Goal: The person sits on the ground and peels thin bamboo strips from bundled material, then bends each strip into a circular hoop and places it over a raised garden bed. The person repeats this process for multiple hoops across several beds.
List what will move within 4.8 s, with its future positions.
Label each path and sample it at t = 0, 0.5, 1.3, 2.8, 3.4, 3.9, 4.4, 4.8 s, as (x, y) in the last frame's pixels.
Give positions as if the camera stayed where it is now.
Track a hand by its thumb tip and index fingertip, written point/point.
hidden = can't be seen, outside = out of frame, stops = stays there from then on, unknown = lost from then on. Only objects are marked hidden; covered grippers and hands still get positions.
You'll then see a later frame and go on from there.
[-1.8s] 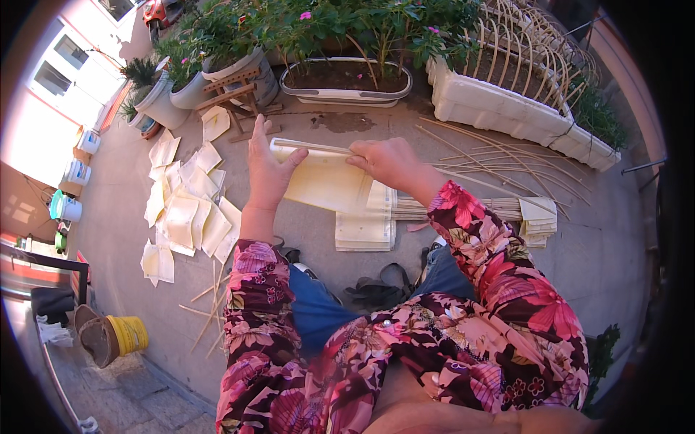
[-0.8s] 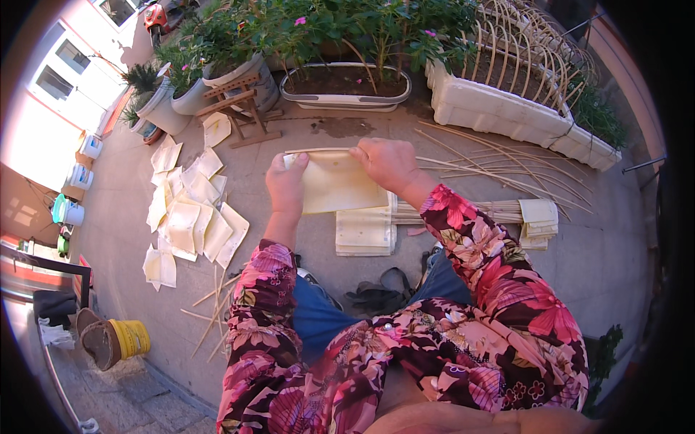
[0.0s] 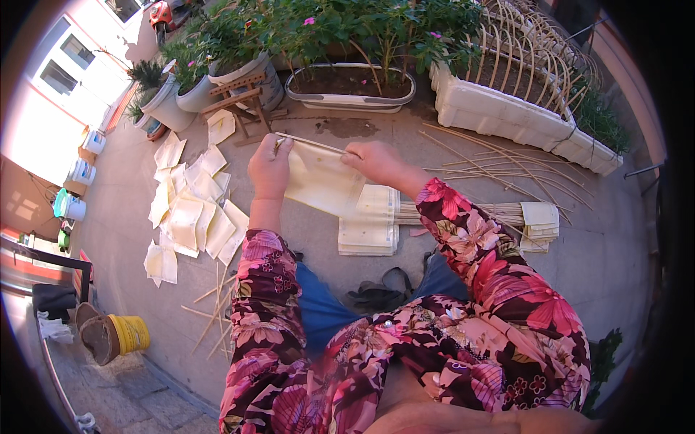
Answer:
folded yellowish paper sheet: (324, 177) (314, 106) (237, 101) (207, 148) (316, 190) (327, 234) (331, 232) (325, 222)
thin bamboo strip: (418, 184) (369, 112) (312, 115) (370, 148) (426, 166) (432, 188) (428, 181) (442, 165)
left hand: (290, 141)/(282, 145) (324, 138)/(316, 149) (269, 124)/(291, 102) (306, 164)/(321, 171) (311, 170)/(298, 142) (325, 195)/(330, 154) (337, 192)/(334, 152) (331, 186)/(332, 159)
right hand: (344, 160)/(353, 161) (358, 113)/(367, 113) (305, 122)/(308, 125) (256, 81)/(271, 90) (313, 158)/(325, 159) (315, 183)/(332, 187) (304, 182)/(309, 181) (309, 176)/(322, 170)

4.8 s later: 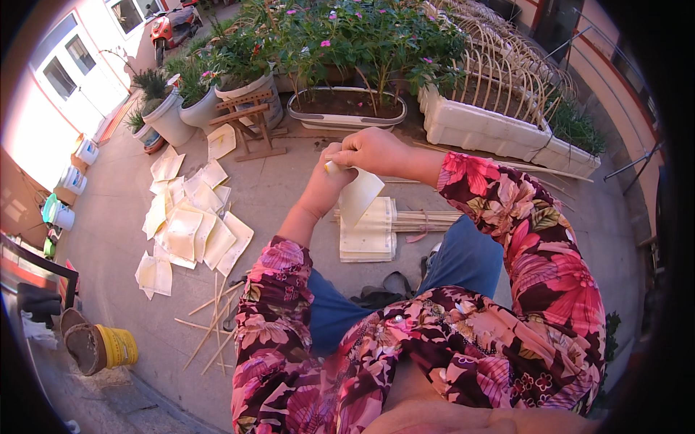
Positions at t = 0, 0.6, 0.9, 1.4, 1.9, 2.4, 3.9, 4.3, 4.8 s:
folded yellowish paper sheet: (359, 192) (289, 146) (252, 197) (201, 230) stops
thin bamboo strip: (445, 152) (454, 179) (507, 144) (519, 138) (410, 145) (434, 140) (349, 1) (462, 53) (541, 174)
left hand: (354, 174)/(354, 152) (348, 173)/(344, 164) (249, 160)/(243, 167) (315, 154)/(310, 143) (299, 154)/(295, 151) (318, 169)/(311, 159) (291, 153)/(297, 169) (216, 163)/(202, 161) (337, 171)/(335, 162)
right hand: (338, 162)/(346, 160) (344, 174)/(353, 174) (448, 75)/(453, 95) (409, 160)/(412, 156) (425, 148)/(432, 147) (477, 141)/(481, 138) (424, 142)/(418, 156) (485, 163)/(482, 171) (513, 176)/(514, 177)

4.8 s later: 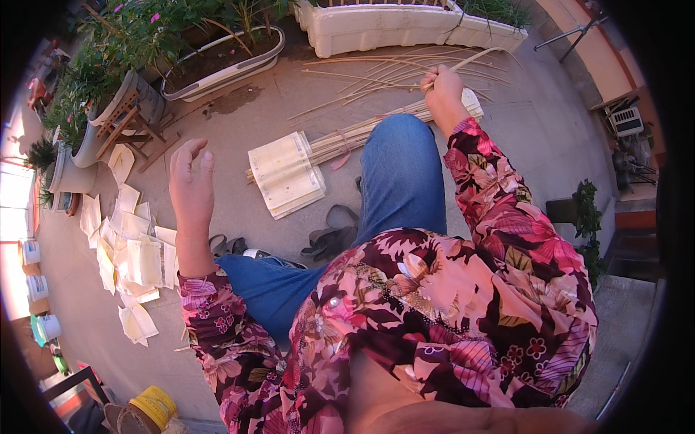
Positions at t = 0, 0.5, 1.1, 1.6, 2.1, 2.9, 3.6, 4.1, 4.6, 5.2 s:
thin bamboo strip: (475, 58) (379, 66) (379, 66) hidden hidden hidden hidden hidden hidden hidden
folded yellowish paper sheet: (285, 173) (285, 173) (285, 173) (281, 174) (248, 186) (220, 187) (130, 234) (93, 336) (107, 224) (169, 109)
thin bamboo strip: hidden hidden hidden (352, 126) (331, 136) (306, 144) (261, 171) (233, 148) (236, 125) (273, 101)
left hand: (206, 154)/(201, 142) (227, 149)/(223, 140) (205, 163)/(204, 157) (208, 167)/(206, 158) (204, 168)/(203, 165) (193, 186)/(191, 186) (95, 264)/(101, 255) (114, 214)/(99, 207) (140, 169)/(144, 157) (244, 136)/(230, 124)
right hand: (438, 66)/(440, 67) (410, 49)/(405, 61) (319, 150)/(318, 149) (318, 160)/(315, 158) (279, 164)/(283, 158) (257, 164)/(260, 159) (283, 167)/(291, 165) (225, 163)/(229, 158) (302, 105)/(305, 100) (250, 108)/(252, 113)

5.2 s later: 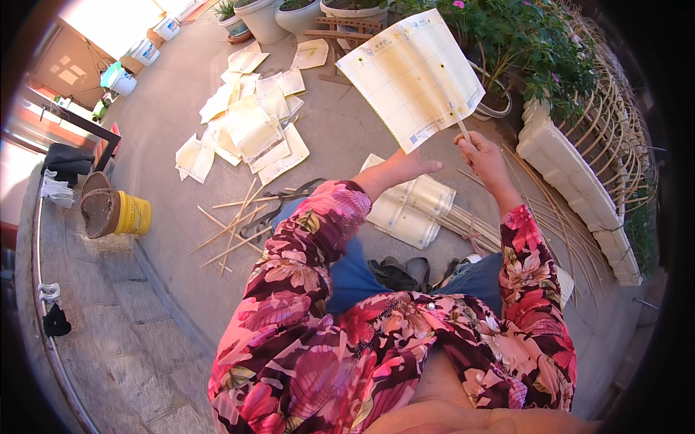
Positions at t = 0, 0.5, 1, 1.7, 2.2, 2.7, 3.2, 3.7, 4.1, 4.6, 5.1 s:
folded yellowish paper sheet: (410, 79) (414, 96) (427, 87) (429, 105) (418, 114) (413, 106) (413, 99) (434, 74) (406, 48) (379, 39) (340, 44)
thin bamboo strip: (476, 155) (479, 191) (485, 196) (492, 182) (478, 165) (469, 130) (461, 117) (468, 139) (463, 102) (412, 111) (393, 125)
left hand: (436, 154)/(431, 134) (391, 88)/(418, 93) (404, 104)/(409, 94) (409, 99)/(429, 101) (409, 105)/(409, 93) (403, 99)/(393, 83) (402, 95)/(394, 77) (463, 155)/(461, 146) (449, 89)/(462, 83) (392, 74)/(400, 73) (343, 64)/(349, 69)
right hand: (460, 142)/(456, 146) (461, 152)/(455, 158) (470, 141)/(459, 145) (467, 143)/(457, 114) (464, 147)/(456, 115) (452, 124)/(448, 107) (441, 106)/(438, 108) (464, 91)/(459, 93) (460, 80)/(454, 79) (413, 105)/(410, 95) (404, 131)/(402, 135)

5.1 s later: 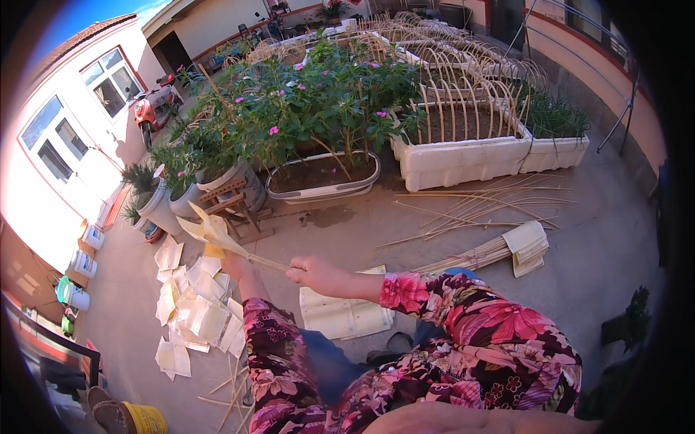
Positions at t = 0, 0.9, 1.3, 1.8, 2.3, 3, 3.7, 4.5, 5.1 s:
folded yellowish paper sheet: (213, 233) (313, 277) (342, 292) (332, 280) (341, 249) (333, 279) (347, 288) (350, 296) (340, 284)
thin bamboo strip: (287, 269) (449, 247) (447, 270) (454, 265) (440, 244) (464, 263) (465, 199) (497, 263) (456, 257)
left hand: (228, 240)/(235, 240) (290, 259)/(274, 245) (320, 261)/(306, 256) (307, 251)/(297, 240) (321, 269)/(310, 238) (313, 261)/(305, 261) (313, 251)/(311, 246) (328, 262)/(325, 264) (320, 257)/(316, 250)
right hand: (287, 279)/(292, 279) (350, 252)/(360, 252) (323, 266)/(335, 265) (312, 262)/(322, 258) (302, 258)/(311, 257) (310, 265)/(326, 267) (316, 253)/(317, 246) (323, 256)/(339, 261) (305, 256)/(320, 257)

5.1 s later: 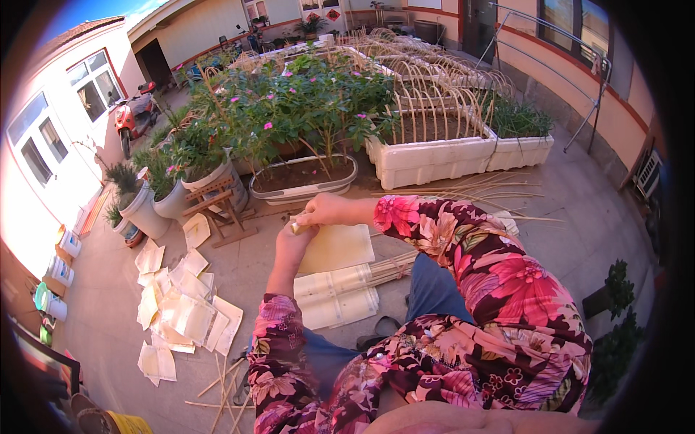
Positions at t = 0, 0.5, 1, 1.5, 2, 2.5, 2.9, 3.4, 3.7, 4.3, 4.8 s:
folded yellowish paper sheet: (335, 247) (310, 184) (320, 196) (323, 245) (326, 279) (191, 257) (273, 296) stops
thin bamboo strip: (434, 216) (422, 206) (447, 182) (433, 182) (420, 179) (475, 166) (432, 166) (435, 195) (422, 204) (419, 198) (310, 60)
left hand: (314, 227)/(309, 222) (290, 215)/(280, 197) (311, 235)/(298, 218) (334, 251)/(320, 223) (359, 268)/(353, 257) (160, 257)/(152, 275) (169, 248)/(159, 228) (288, 272)/(278, 267) (216, 259)/(221, 276) (234, 285)/(228, 286) (257, 246)/(265, 263)
right hand: (302, 224)/(313, 227) (276, 222)/(284, 233) (315, 208)/(327, 204) (312, 245)/(319, 241) (353, 270)/(358, 261) (437, 225)/(442, 215) (303, 249)/(313, 238) (294, 275)/(301, 269) (344, 238)/(349, 232) (427, 206)/(430, 202) (428, 149)/(426, 160)

